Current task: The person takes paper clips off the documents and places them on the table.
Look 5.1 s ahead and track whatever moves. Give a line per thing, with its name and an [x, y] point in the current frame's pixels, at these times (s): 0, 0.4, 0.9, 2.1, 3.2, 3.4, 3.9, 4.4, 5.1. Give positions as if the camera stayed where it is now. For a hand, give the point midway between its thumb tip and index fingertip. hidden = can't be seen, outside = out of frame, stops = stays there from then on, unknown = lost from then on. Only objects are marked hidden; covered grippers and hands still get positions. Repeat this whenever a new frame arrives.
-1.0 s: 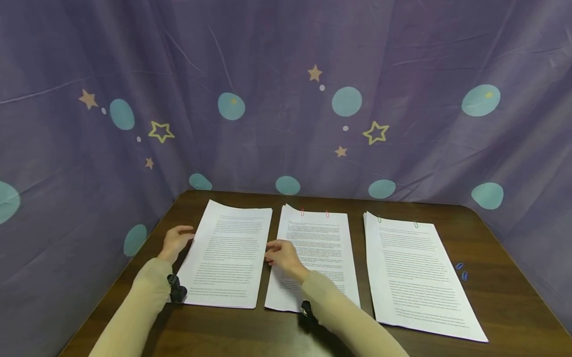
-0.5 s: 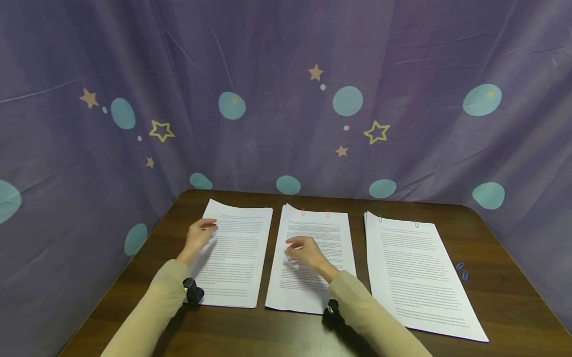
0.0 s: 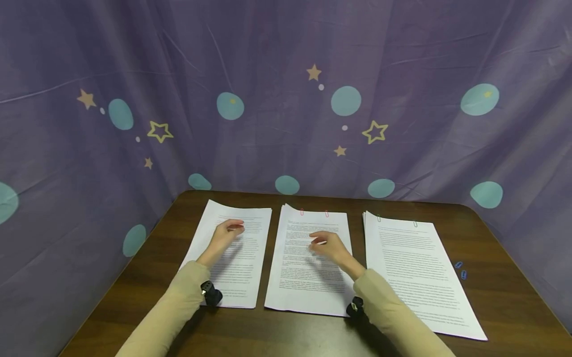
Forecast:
red paper clip: [326, 214] [326, 214] [326, 214] [326, 214] [329, 192] stops
red paper clip: [302, 212] [302, 212] [302, 212] [302, 211] [298, 192] stops
left hand: [236, 226] [258, 231] [270, 235] [275, 239] [271, 236] stops
right hand: [304, 241] [325, 239] [336, 242] [342, 250] [350, 243] [351, 241] [353, 226] [344, 199] [332, 185]

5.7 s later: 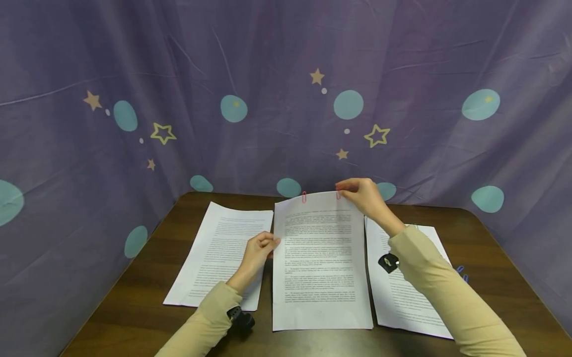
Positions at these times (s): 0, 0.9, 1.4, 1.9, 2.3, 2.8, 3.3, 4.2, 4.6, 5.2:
red paper clip: [338, 193] [339, 196] [341, 194] [351, 192] [362, 198] [381, 209] [409, 223] [446, 255] [459, 268] [471, 284]
right hand: [332, 189] [333, 193] [337, 189] [347, 188] [358, 192] [378, 203] [403, 218] [442, 249] [456, 262] [466, 282]

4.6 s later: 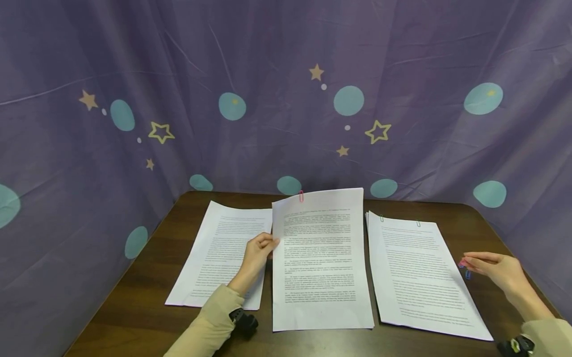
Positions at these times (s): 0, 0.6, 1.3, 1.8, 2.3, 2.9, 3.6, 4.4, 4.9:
red paper clip: [462, 264] [474, 280] [474, 285] stops
right hand: [458, 258] [469, 278] [474, 283] [461, 274] [436, 250] [399, 231] [351, 210] [314, 199] [304, 197]

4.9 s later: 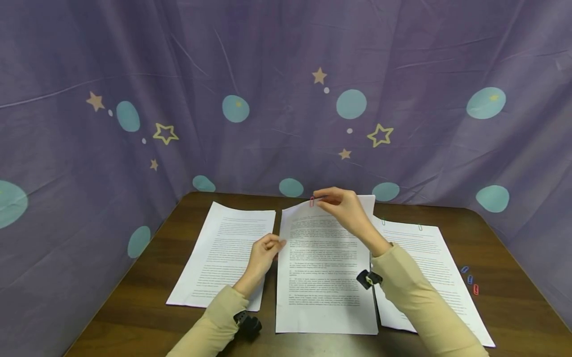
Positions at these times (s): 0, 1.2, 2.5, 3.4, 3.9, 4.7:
red paper clip: [312, 200] [321, 196] [366, 217] [411, 240] [438, 254] [472, 273]
right hand: [309, 200] [315, 193] [360, 211] [407, 234] [434, 247] [467, 270]

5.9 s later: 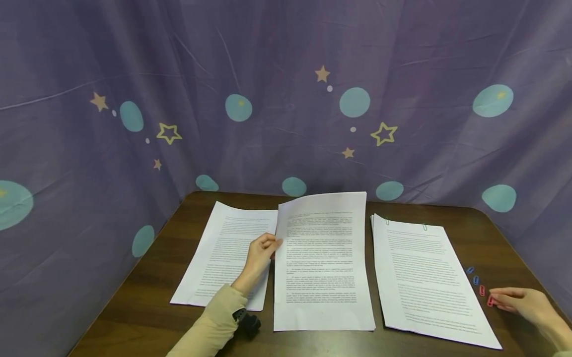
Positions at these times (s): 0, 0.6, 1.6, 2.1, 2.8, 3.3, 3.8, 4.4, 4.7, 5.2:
left hand: [274, 241] [274, 241] [274, 241] [274, 241] [275, 241] [276, 239] [278, 239] [277, 242] [277, 242] [282, 231]
right hand: [484, 296] [481, 299] [437, 269] [400, 254] [364, 250] [358, 251] [356, 254] [350, 258] [350, 257] [366, 253]

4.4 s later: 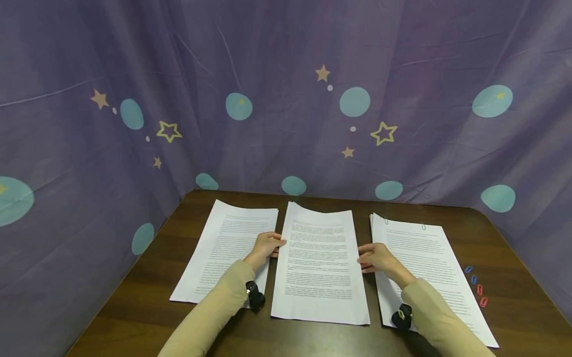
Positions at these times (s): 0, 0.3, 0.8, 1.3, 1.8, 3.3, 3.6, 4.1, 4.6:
left hand: [278, 241] [278, 241] [283, 230] [317, 237] [340, 241] [370, 251] [370, 252] [368, 256] [363, 252]
right hand: [351, 256] [351, 255] [367, 252] [405, 254] [433, 260] [449, 272] [450, 273] [450, 272] [445, 268]

